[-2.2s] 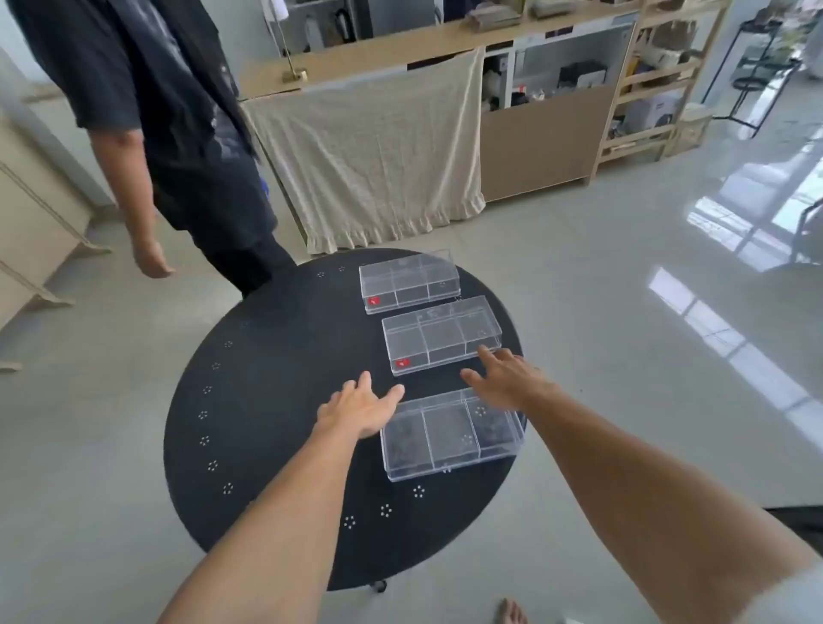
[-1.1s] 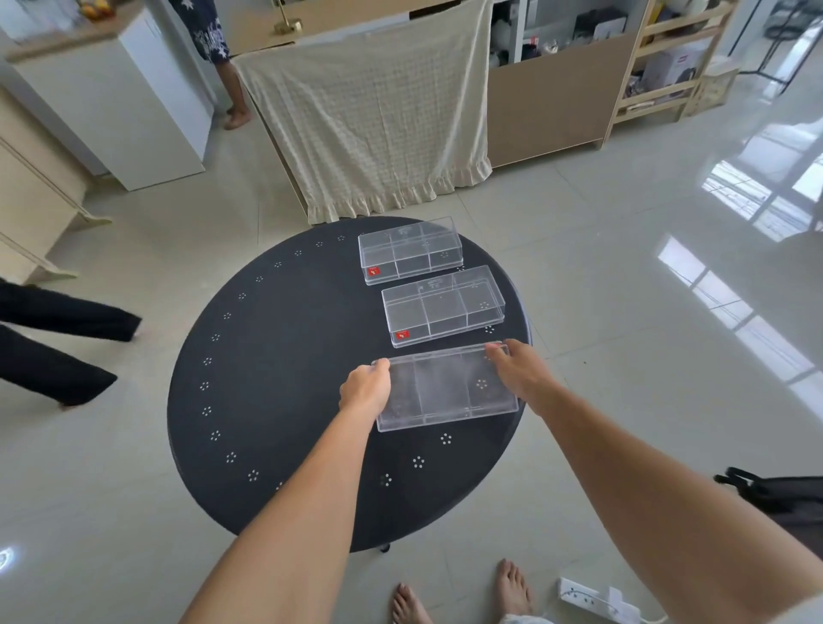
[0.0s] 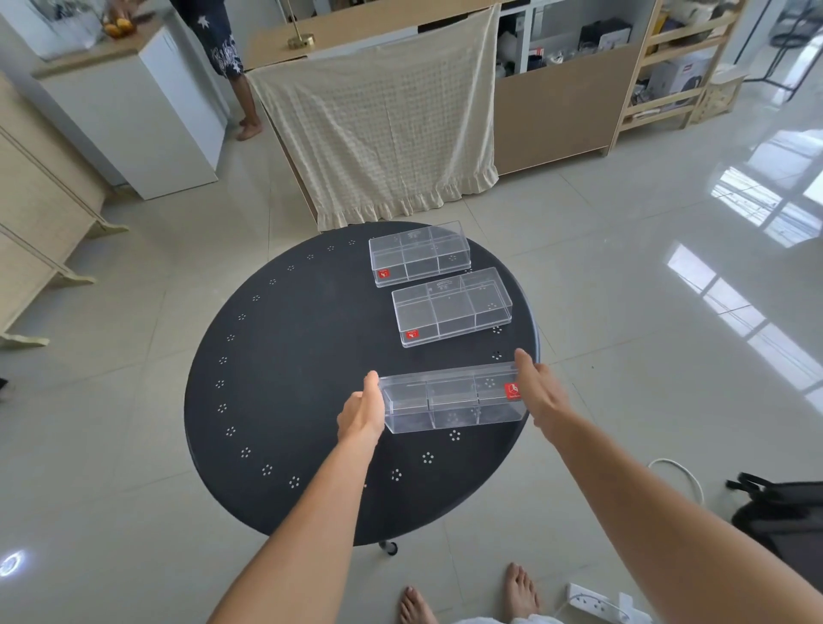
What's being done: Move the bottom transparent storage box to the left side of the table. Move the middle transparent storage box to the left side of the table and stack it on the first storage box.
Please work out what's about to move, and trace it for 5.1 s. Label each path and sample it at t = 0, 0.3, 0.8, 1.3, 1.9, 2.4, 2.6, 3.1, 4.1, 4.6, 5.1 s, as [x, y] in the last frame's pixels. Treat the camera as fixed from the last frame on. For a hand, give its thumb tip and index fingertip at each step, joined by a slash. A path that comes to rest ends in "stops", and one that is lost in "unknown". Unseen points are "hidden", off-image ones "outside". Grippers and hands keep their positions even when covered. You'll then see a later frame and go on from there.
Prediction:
transparent storage box with dividers: [453, 399] [450, 399] [444, 405] [443, 416] [452, 427] stops
left hand: [372, 373]/[382, 400] [375, 377]/[388, 404] [380, 414]/[380, 407] [390, 425]/[377, 419] [393, 304]/[392, 326] [397, 287]/[399, 310] [400, 280]/[399, 303] [392, 295]/[391, 303] [384, 293]/[390, 302] [394, 329]/[388, 316] [386, 298]/[381, 305]
right hand: [519, 351]/[526, 369] [514, 361]/[505, 386] [502, 402]/[488, 380] [505, 409]/[501, 374] [500, 272]/[512, 275] [499, 270]/[498, 291] [496, 267]/[494, 284] [496, 288]/[495, 276] [494, 281]/[493, 289] [492, 327]/[490, 293] [491, 294]/[503, 274]

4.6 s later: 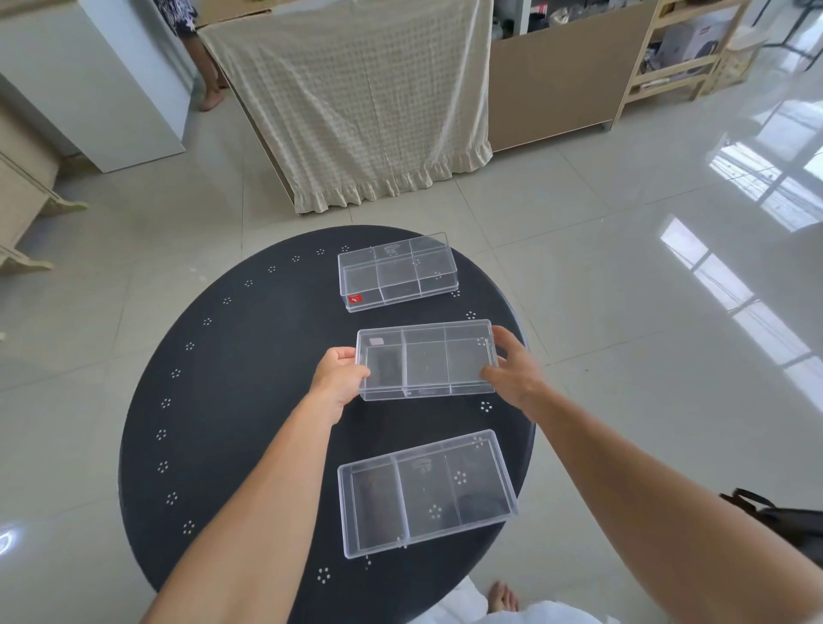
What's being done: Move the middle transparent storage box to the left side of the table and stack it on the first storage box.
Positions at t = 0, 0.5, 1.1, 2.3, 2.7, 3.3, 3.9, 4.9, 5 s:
transparent storage box with dividers: [397, 272] [397, 272] [399, 273] [396, 261] [399, 261] [403, 263] [405, 279] [366, 282] [350, 286]
left hand: [364, 375]/[357, 356] [355, 336]/[350, 342] [334, 247]/[335, 271] [336, 256]/[343, 249] [339, 236]/[343, 249] [349, 243]/[351, 258] [365, 290]/[351, 270] [338, 291]/[325, 270] [322, 295]/[308, 274]
right hand: [481, 377]/[480, 333] [480, 336]/[496, 306] [439, 230]/[452, 246] [450, 244]/[446, 237] [455, 234]/[456, 242] [448, 237]/[450, 262] [450, 292]/[453, 272] [402, 283]/[413, 252] [385, 286]/[397, 255]

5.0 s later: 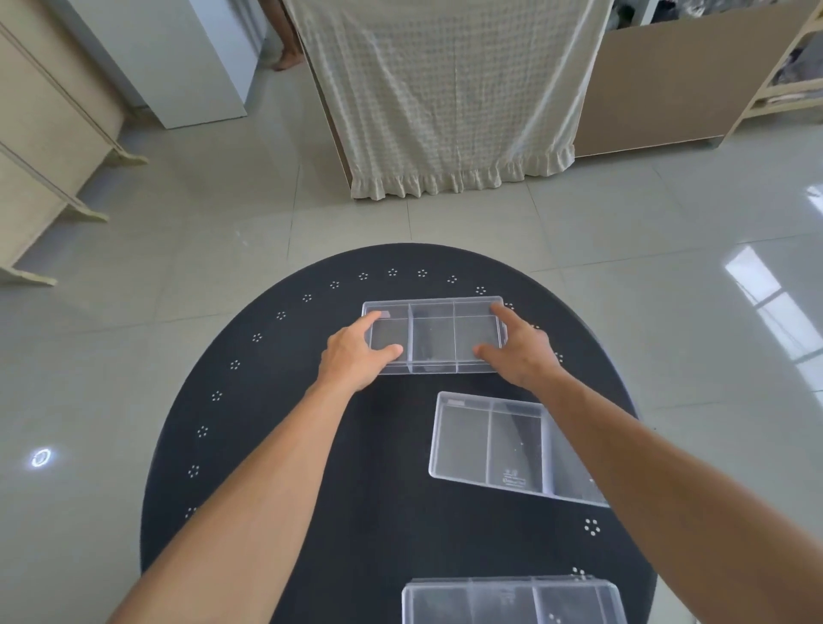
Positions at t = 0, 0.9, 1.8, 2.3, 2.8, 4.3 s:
transparent storage box with dividers: [514, 448] [514, 448] [514, 448] [514, 448] [514, 448] [272, 456]
transparent storage box with dividers: [433, 336] [277, 360] [254, 364] [245, 366] [238, 365] [238, 365]
left hand: [398, 343]/[383, 310] [220, 377]/[194, 358] [196, 382]/[170, 365] [205, 368]/[171, 348] [437, 405]/[420, 362] [194, 449]/[175, 432]
right hand: [477, 343]/[495, 302] [300, 363]/[319, 321] [273, 366]/[294, 322] [307, 358]/[330, 311] [509, 394]/[531, 358] [337, 435]/[364, 395]

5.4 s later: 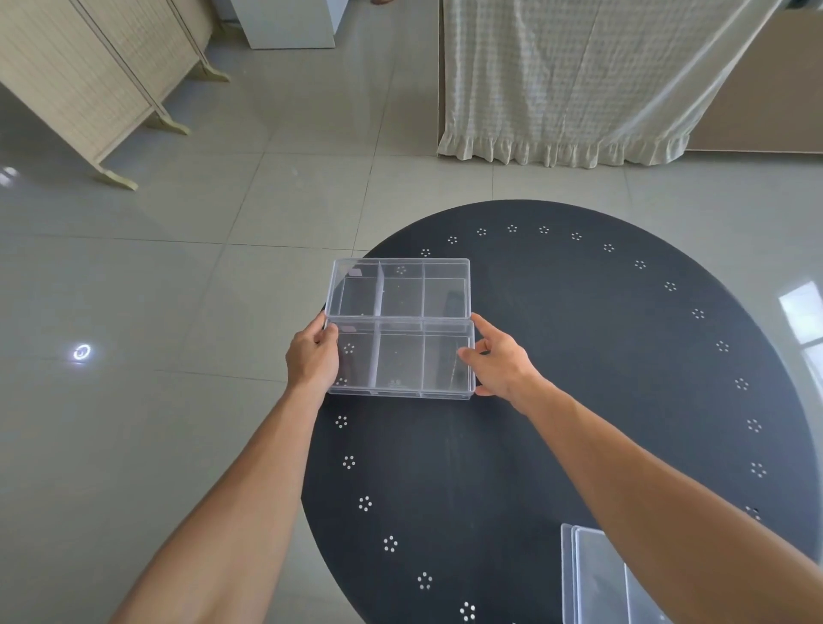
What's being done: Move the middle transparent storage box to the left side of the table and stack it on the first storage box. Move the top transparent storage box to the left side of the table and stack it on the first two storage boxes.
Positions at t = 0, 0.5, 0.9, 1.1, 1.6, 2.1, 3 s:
transparent storage box with dividers: [611, 582] [611, 582] [611, 582] [611, 582] [619, 535] [524, 489] [401, 421]
left hand: [327, 327]/[322, 313] [322, 324]/[314, 311] [350, 339]/[331, 320] [449, 406]/[429, 378] [594, 575]/[579, 533] [467, 518]/[464, 480] [323, 412]/[305, 387]
right hand: [466, 350]/[461, 314] [467, 342]/[480, 312] [544, 381]/[555, 349] [629, 454]/[628, 419] outside/[802, 567] [651, 561]/[657, 494] [464, 435]/[487, 395]

